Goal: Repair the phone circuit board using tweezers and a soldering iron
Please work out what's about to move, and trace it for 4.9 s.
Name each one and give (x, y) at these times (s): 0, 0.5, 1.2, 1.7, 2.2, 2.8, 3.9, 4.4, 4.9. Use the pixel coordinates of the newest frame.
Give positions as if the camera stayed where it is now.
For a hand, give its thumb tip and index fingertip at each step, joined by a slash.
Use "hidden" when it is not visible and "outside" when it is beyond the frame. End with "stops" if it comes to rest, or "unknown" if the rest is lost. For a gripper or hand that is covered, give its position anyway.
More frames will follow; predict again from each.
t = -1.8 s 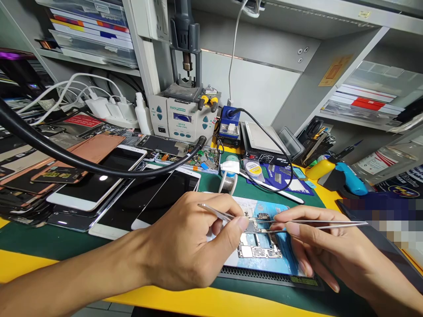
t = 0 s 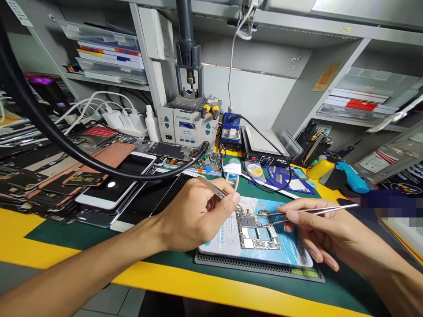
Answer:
straight metal tweezers: (221, 195) (209, 199) (208, 207) (210, 214) (215, 218) (223, 219) (226, 219) (218, 215) (216, 217)
curved-tip metal tweezers: (311, 212) (316, 213) (318, 214) (319, 216) (318, 214) (316, 214) (308, 214) (342, 206) (334, 209)
left hand: (237, 195)/(235, 210) (226, 200)/(218, 206) (225, 211)/(216, 209) (208, 218)/(204, 214) (209, 220)/(213, 218) (206, 219)/(230, 219) (205, 220)/(231, 216) (196, 215)/(221, 214) (196, 217)/(221, 215)
right hand: (285, 214)/(278, 216) (288, 217)/(282, 219) (288, 216)/(279, 218) (290, 218)/(284, 223) (289, 218)/(280, 220) (287, 218)/(280, 223) (286, 214)/(279, 225) (308, 207)/(307, 212) (302, 211)/(294, 215)

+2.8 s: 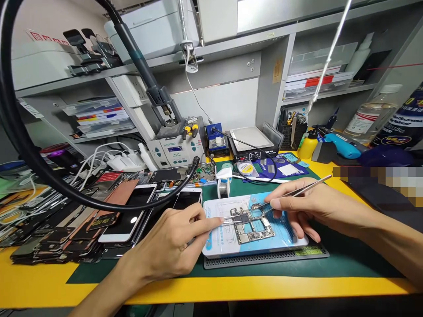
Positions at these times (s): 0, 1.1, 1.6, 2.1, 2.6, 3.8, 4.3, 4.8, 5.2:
phone circuit board: (251, 225) (251, 225) (251, 225) (251, 225) (251, 225) (247, 217) stops
straight metal tweezers: (218, 223) (221, 222) (213, 220) (212, 222) (212, 222) (216, 219) (215, 216) stops
curved-tip metal tweezers: (294, 194) (291, 195) (312, 180) (308, 185) (305, 185) (306, 184) (306, 184) (302, 184) (308, 184)
left hand: (204, 227)/(225, 221) (203, 228)/(224, 218) (195, 226)/(215, 218) (194, 227)/(214, 219) (196, 229)/(216, 221) (204, 226)/(221, 217) (205, 224)/(220, 212) stops
right hand: (269, 205)/(271, 212) (271, 202)/(272, 213) (286, 190)/(291, 195) (281, 195)/(282, 200) (280, 193)/(275, 200) (280, 194)/(274, 197) stops

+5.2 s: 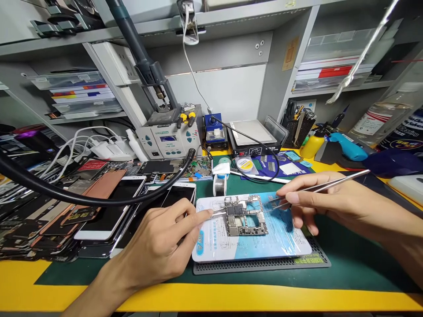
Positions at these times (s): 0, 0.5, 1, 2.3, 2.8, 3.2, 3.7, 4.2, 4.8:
straight metal tweezers: (208, 216) (207, 214) (204, 220) (204, 223) (210, 226) (211, 226) (199, 208) (210, 203) (230, 199)
curved-tip metal tweezers: (319, 188) (324, 186) (314, 185) (309, 189) (310, 187) (309, 187) (304, 187) (310, 190) (313, 189)
left hand: (196, 222)/(212, 212) (195, 220)/(207, 210) (195, 224)/(207, 217) (198, 227)/(209, 220) (196, 232)/(212, 225) (195, 232)/(212, 227) (190, 217)/(204, 201) (231, 234)/(225, 201) (248, 236)/(240, 205)
right hand: (286, 196)/(276, 199) (288, 195)/(282, 199) (286, 193)/(286, 198) (283, 196)/(280, 202) (287, 193)/(283, 199) (286, 191)/(284, 198) (282, 188)/(283, 198) (284, 197)/(284, 203) (292, 196)/(289, 200)

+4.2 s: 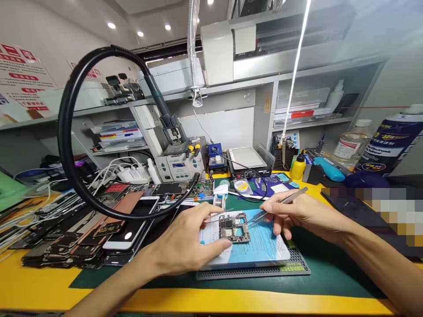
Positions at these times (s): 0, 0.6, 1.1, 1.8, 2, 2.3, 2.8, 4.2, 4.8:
phone circuit board: (233, 229) (234, 227) (225, 213) (235, 225) (235, 227) (236, 225) (235, 219) (246, 225) (234, 230)
straight metal tweezers: (210, 217) (226, 215) (224, 200) hidden hidden hidden (227, 211) (226, 229) (214, 235)
curved-tip metal tweezers: (281, 204) (283, 203) (288, 199) (294, 197) (293, 194) (292, 194) (287, 196) (278, 203) (284, 190)
left hand: (226, 241)/(222, 216) (241, 245)/(235, 220) (233, 225)/(228, 211) (239, 243)/(231, 219) (242, 246)/(236, 221) (240, 246)/(236, 218) (245, 241)/(237, 208) (229, 237)/(237, 205) (221, 244)/(224, 212)
right hand: (261, 210)/(267, 216) (266, 208)/(270, 214) (272, 200)/(271, 209) (272, 199)/(279, 205) (271, 196)/(278, 202) (270, 196)/(279, 201) (268, 194)/(272, 201) (257, 210)/(256, 207) (266, 191)/(263, 186)

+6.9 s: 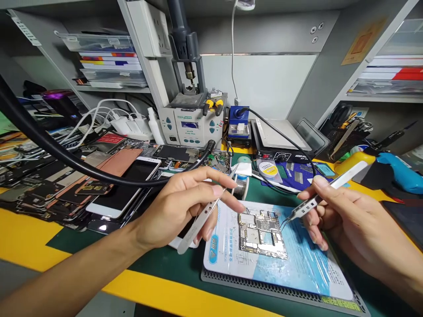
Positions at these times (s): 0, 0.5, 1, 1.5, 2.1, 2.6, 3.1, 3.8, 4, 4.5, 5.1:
straight metal tweezers: (206, 212) (200, 181) (209, 174) (224, 199) (226, 205) (226, 206) (226, 205) (226, 205) (222, 201) (227, 207) (228, 208)
curved-tip metal tweezers: (323, 193) (324, 193) (323, 193) (328, 196) (330, 200) (331, 203) (332, 206) stops
left hand: (223, 189)/(232, 191) (202, 175)/(243, 184) (230, 182)/(240, 190) (243, 213)/(249, 215) (246, 217)/(250, 227) (247, 218)/(257, 217) (246, 218)/(257, 218) (240, 218)/(257, 218) (236, 216)/(251, 214) (241, 220)/(257, 220) (243, 218)/(261, 220)
right hand: (312, 182)/(297, 203) (310, 178)/(298, 198) (313, 182)/(298, 200) (304, 191)/(297, 208) (299, 199)/(298, 227) (299, 187)/(290, 212) (296, 203)/(293, 229) (298, 202)/(299, 233) (299, 202)/(300, 234) (298, 202)/(300, 236) (296, 207)/(294, 233)

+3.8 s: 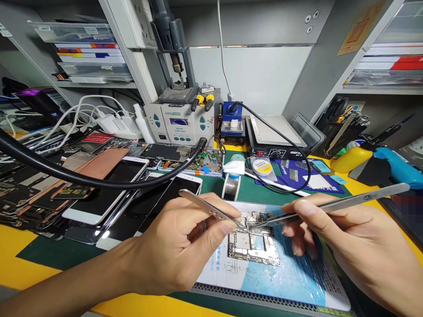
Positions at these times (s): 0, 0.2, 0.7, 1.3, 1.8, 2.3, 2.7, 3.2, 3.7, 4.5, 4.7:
curved-tip metal tweezers: (329, 207) (329, 207) (329, 207) (329, 207) (328, 207) (330, 208) (334, 212) (334, 210) (339, 215) stops
left hand: (227, 222)/(246, 222) (223, 221)/(240, 218) (229, 225)/(246, 225) (230, 223)/(250, 225) (229, 223)/(252, 227) (229, 225)/(252, 226) (230, 225)/(250, 229) (231, 225)/(247, 232) (232, 223)/(246, 229) (231, 224)/(243, 226) (231, 224)/(245, 226)
right hand: (292, 203)/(293, 238) (292, 204)/(294, 239) (291, 203)/(294, 241) (290, 209)/(288, 236) (288, 210)/(300, 246) (286, 209)/(288, 237) (289, 211)/(290, 240) (278, 207)/(284, 234) (276, 205)/(285, 244) (275, 202)/(282, 239) (274, 203)/(281, 238)

